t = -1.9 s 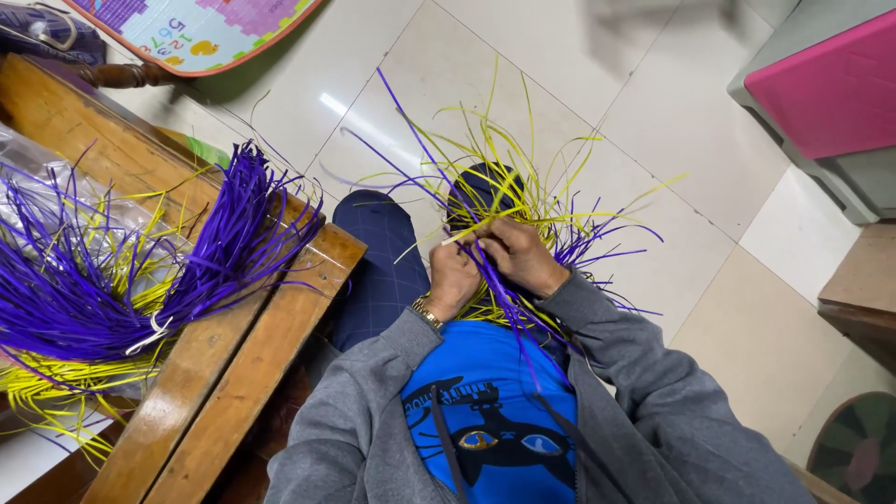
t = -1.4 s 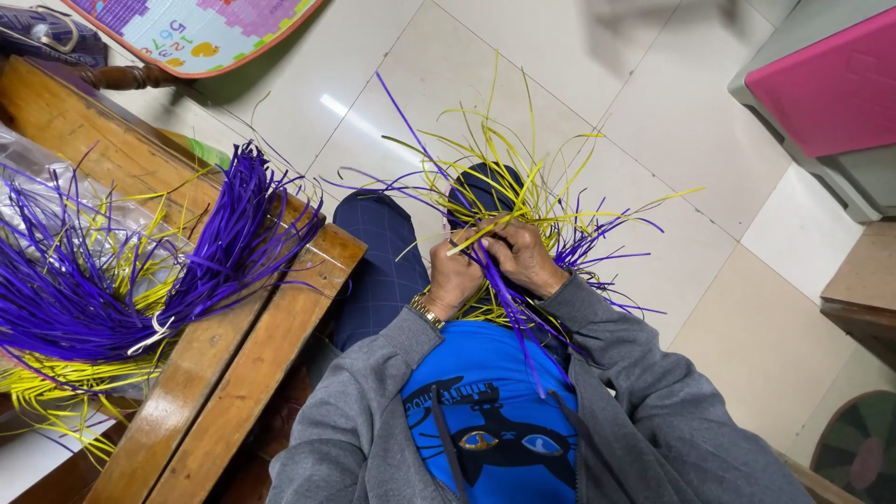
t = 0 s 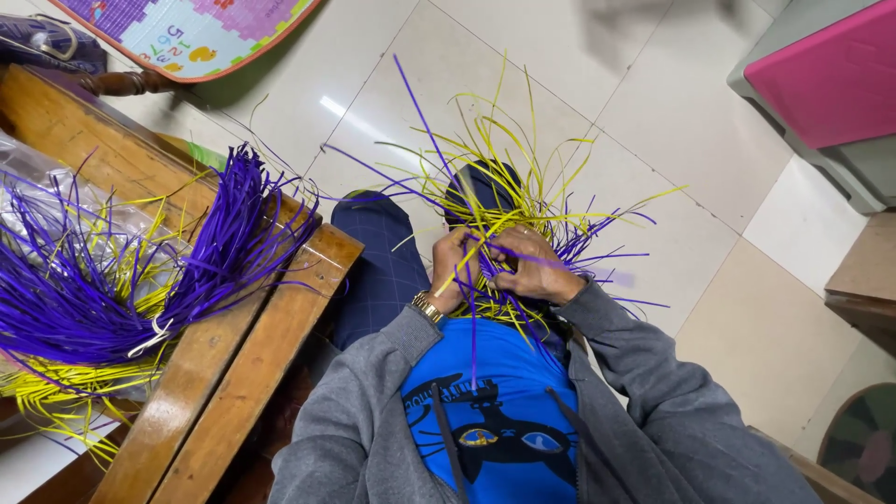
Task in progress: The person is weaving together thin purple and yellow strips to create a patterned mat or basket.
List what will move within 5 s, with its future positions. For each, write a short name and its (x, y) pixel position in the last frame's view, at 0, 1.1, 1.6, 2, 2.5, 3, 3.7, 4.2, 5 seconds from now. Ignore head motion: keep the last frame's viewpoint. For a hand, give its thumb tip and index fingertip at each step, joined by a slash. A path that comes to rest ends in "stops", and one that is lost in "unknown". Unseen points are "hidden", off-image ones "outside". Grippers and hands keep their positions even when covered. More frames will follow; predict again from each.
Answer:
purple and yellow woven piece: (504, 255) (502, 254) (500, 250) (504, 248) (515, 235) (501, 228) (519, 241) stops
thin purple strip: hidden hidden hidden hidden hidden hidden (468, 278) (637, 230) (526, 282)
left hand: (477, 237)/(481, 245) (473, 230)/(476, 243) (479, 232)/(480, 242) (457, 224)/(456, 229) (447, 219)/(453, 219) (468, 236)/(456, 226) (467, 304)/(457, 277) (458, 247)/(466, 250) (515, 288)/(525, 286)
right hand: (488, 279)/(492, 255) (490, 260)/(493, 252) (490, 254)/(496, 255) (490, 291)/(500, 257) (682, 223)/(687, 173) (318, 191)/(306, 194) (486, 274)/(485, 272) (790, 240)/(776, 232) (521, 304)/(524, 285)

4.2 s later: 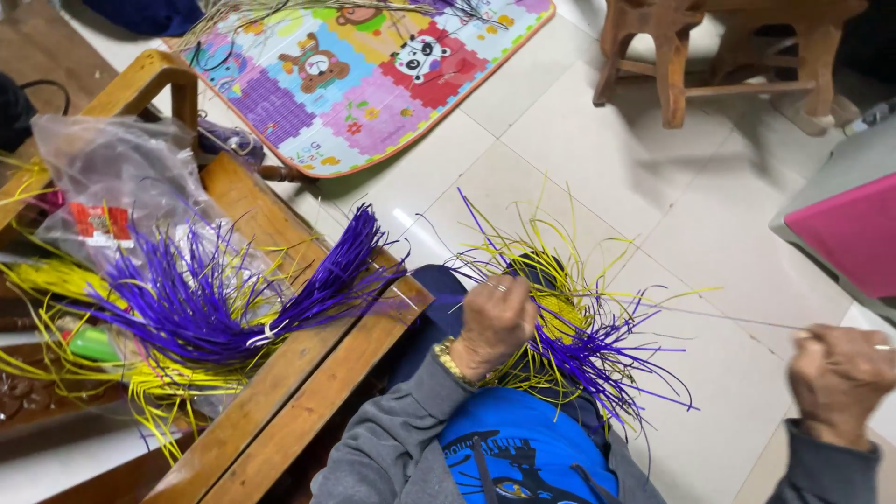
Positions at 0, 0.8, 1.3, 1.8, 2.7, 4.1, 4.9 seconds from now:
purple and yellow woven piece: (563, 325) (563, 325) (563, 325) (563, 325) (563, 325) (561, 330) (549, 337)
thin purple strip: (665, 309) (566, 337) (587, 320) (643, 280) (558, 284) (534, 317) hidden
left hand: (513, 296)/(520, 298) (557, 345)/(565, 344) (551, 341)/(559, 341) (462, 281)/(471, 276) (474, 266)/(482, 290) (536, 311)/(534, 308) (530, 317)/(529, 321)
right hand: (815, 344)/(802, 337) (561, 351)/(565, 336) (634, 310)/(621, 302) (795, 298)/(786, 290) (612, 300)/(605, 304) (549, 362)/(542, 363) (549, 320)/(543, 325)

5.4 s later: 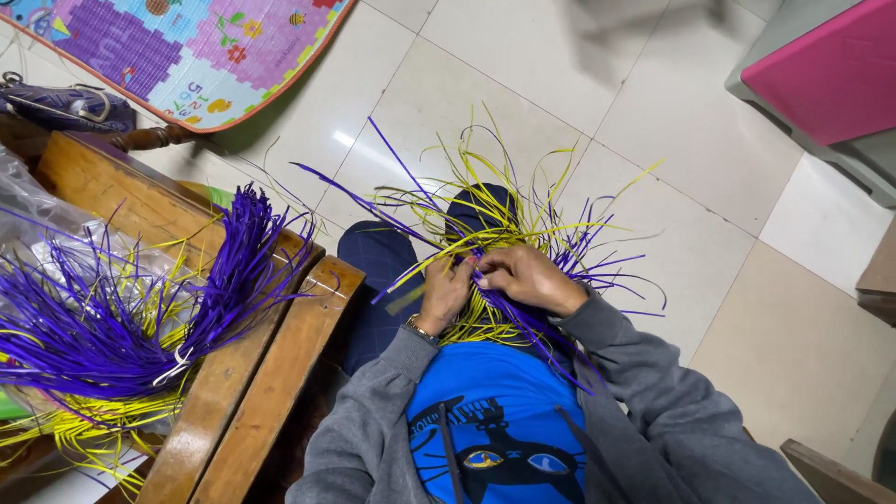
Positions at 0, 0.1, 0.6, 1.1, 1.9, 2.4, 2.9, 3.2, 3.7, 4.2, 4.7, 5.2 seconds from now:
left hand: (470, 262)/(474, 268) (471, 261)/(470, 264) (470, 258)/(471, 270) (469, 257)/(465, 269) (465, 251)/(467, 262) (471, 248)/(474, 264) (464, 247)/(452, 265) (464, 251)/(467, 248) (454, 250)/(462, 244) (462, 252)/(462, 259) (472, 252)/(475, 256) (475, 256)/(475, 259)
right hand: (485, 282)/(485, 277) (492, 283)/(497, 280) (493, 256)/(495, 262) (469, 274)/(473, 268) (600, 215)/(591, 215) (477, 263)/(483, 245) (477, 264)/(478, 258) (478, 263)/(479, 258) (479, 262)/(480, 257) (477, 261)/(478, 257) (477, 258)/(482, 256) (479, 250)/(472, 245)

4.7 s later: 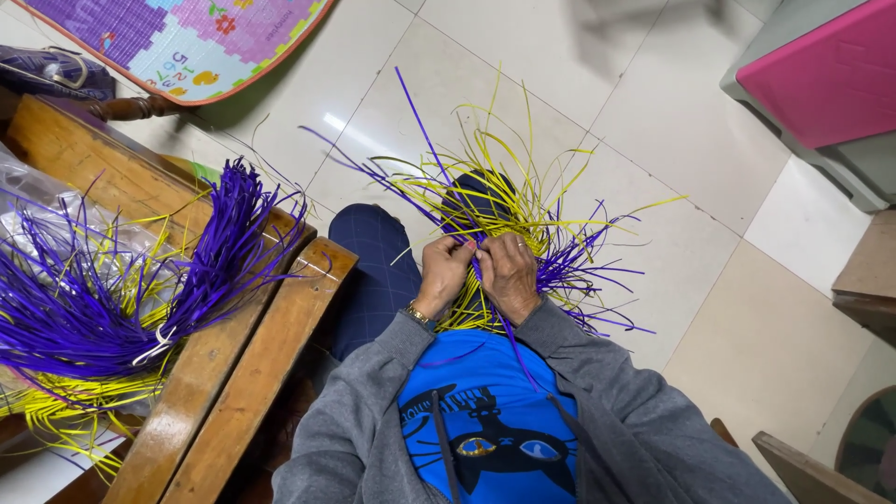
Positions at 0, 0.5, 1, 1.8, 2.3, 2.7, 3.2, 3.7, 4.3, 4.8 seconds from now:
left hand: (473, 243)/(477, 247) (477, 247)/(476, 250) (472, 246)/(475, 252) (470, 248)/(472, 253) (467, 251)/(472, 255) (470, 251)/(473, 252) (461, 246)/(464, 254) (460, 257)/(466, 265) (463, 256)/(469, 258) (469, 250)/(475, 252)
right hand: (479, 249)/(484, 248) (483, 242)/(476, 236) (485, 270)/(480, 267) (481, 243)/(476, 250) (488, 235)/(479, 235) (482, 262)/(470, 234) (486, 264)/(473, 234) (481, 254)/(470, 240) (473, 253)/(474, 244) (494, 290)/(490, 277)

